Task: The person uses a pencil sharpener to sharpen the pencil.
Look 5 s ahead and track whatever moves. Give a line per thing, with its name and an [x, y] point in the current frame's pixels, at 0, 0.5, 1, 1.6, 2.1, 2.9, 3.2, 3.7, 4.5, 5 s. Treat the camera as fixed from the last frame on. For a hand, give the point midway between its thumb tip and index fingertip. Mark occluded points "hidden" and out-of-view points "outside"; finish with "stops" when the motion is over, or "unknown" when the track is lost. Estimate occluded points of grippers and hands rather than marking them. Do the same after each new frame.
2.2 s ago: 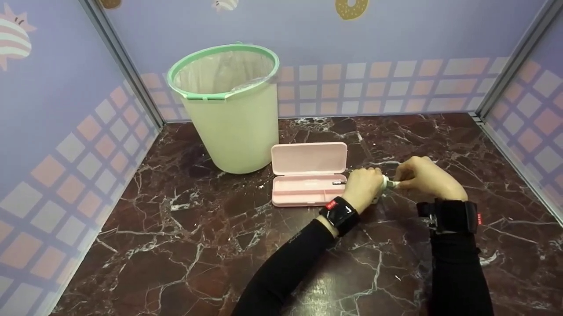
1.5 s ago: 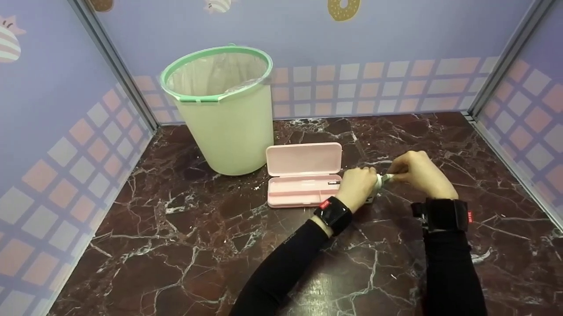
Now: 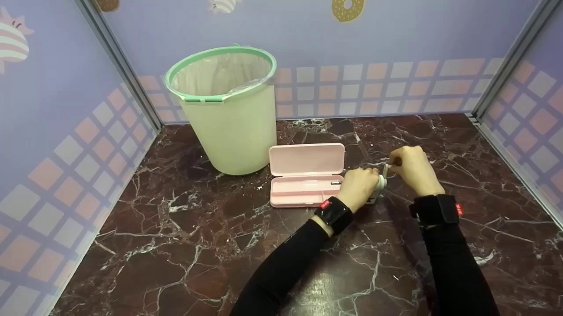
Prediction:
right hand: [386, 164] [385, 161] [381, 173] [381, 182] [380, 191] [390, 196] [388, 188] [389, 174] [383, 161] [380, 163]

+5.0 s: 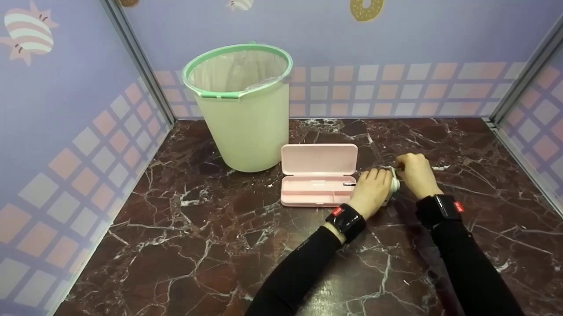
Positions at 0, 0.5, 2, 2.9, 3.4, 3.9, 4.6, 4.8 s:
right hand: [393, 166] [392, 169] [396, 203] [405, 186] [402, 176] [399, 166] stops

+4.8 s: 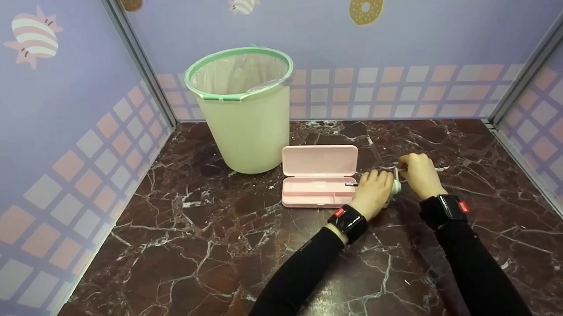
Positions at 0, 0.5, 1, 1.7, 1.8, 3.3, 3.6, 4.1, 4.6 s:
right hand: [397, 168] [393, 172] [395, 176] [394, 199] [394, 200] [406, 195] [405, 186] [403, 178] [402, 168]

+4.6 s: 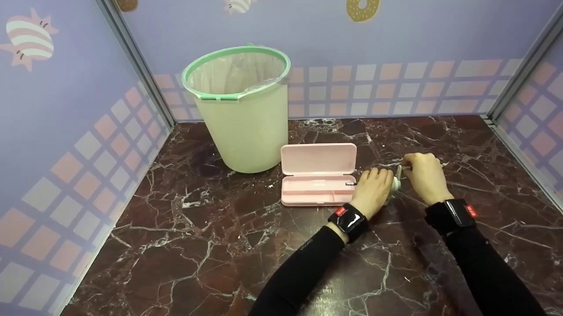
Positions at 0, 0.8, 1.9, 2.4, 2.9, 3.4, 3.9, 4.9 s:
right hand: [401, 165] [394, 167] [394, 188] [394, 203] [403, 201] [404, 195] [404, 183] [402, 169]

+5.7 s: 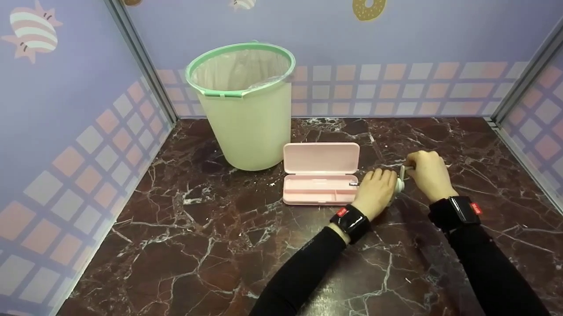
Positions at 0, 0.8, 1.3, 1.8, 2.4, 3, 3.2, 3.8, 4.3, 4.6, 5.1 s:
right hand: [404, 165] [398, 174] [397, 187] [397, 202] [407, 195] [406, 177] [405, 170] [396, 184] [395, 194] [397, 200] [408, 193]

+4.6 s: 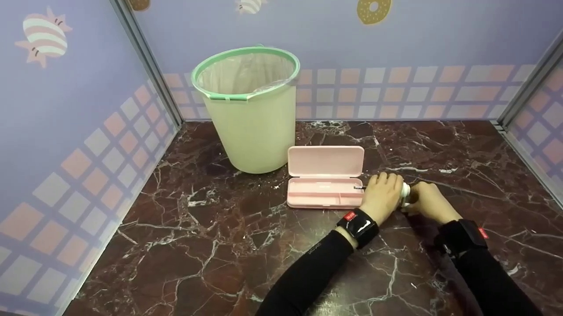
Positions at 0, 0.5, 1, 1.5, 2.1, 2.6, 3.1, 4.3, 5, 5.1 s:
right hand: [402, 204] [413, 197] [410, 174] [405, 168] [400, 187] [400, 201] [406, 208] [407, 168] [400, 179] [400, 183]

